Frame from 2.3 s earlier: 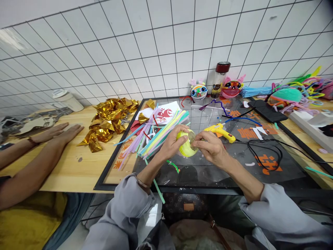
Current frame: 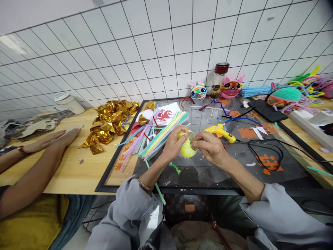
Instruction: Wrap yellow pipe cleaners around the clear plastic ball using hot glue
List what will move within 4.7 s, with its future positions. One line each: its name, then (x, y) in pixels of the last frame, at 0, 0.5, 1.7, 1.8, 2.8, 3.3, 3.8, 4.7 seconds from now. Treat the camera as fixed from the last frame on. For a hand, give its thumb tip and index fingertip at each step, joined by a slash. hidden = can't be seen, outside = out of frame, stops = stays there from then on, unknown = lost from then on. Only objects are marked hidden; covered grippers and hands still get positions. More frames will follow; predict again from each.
left hand: (186, 136)/(187, 134) (186, 135)/(187, 135) (190, 145)/(187, 134) (189, 145)/(187, 134) (188, 144)/(184, 127) (190, 145)/(185, 127) stops
right hand: (199, 143)/(192, 148) (199, 143)/(191, 148) (198, 143)/(192, 147) (197, 143)/(191, 147) (193, 143)/(182, 140) (197, 135)/(186, 134) (199, 134)/(188, 135) (195, 146)/(185, 144)

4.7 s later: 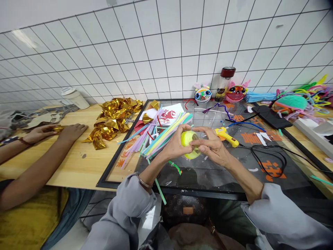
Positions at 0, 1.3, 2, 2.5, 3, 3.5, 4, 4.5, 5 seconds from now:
left hand: (192, 148)/(190, 129) (193, 147)/(189, 131) (192, 146)/(190, 133) (195, 141)/(194, 133) (195, 154)/(197, 132) (192, 150)/(193, 133) (194, 150)/(193, 133) (196, 151)/(191, 130) (193, 154)/(191, 133)
right hand: (199, 148)/(188, 145) (204, 139)/(190, 138) (201, 146)/(190, 145) (203, 140)/(192, 138) (203, 140)/(192, 137) (199, 143)/(190, 136) (201, 142)/(191, 136) (209, 136)/(194, 132) (200, 139)/(194, 137)

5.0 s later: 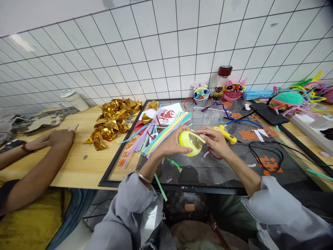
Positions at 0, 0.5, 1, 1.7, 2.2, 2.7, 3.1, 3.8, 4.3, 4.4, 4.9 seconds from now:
yellow hot glue gun: (221, 131) (221, 131) (221, 131) (221, 131) (217, 131) (219, 120) (212, 121) stops
left hand: (193, 151)/(190, 132) (194, 148)/(190, 128) (196, 152)/(195, 131) (195, 153)/(196, 131) (192, 146)/(188, 127) (190, 143)/(184, 126) (193, 146)/(189, 128) (194, 149)/(191, 129) stops
right hand: (199, 136)/(193, 135) (193, 144)/(190, 132) (200, 136)/(196, 136) (196, 141)/(195, 142) (215, 127)/(221, 129) (217, 127)/(223, 124) (211, 128)/(219, 124) stops

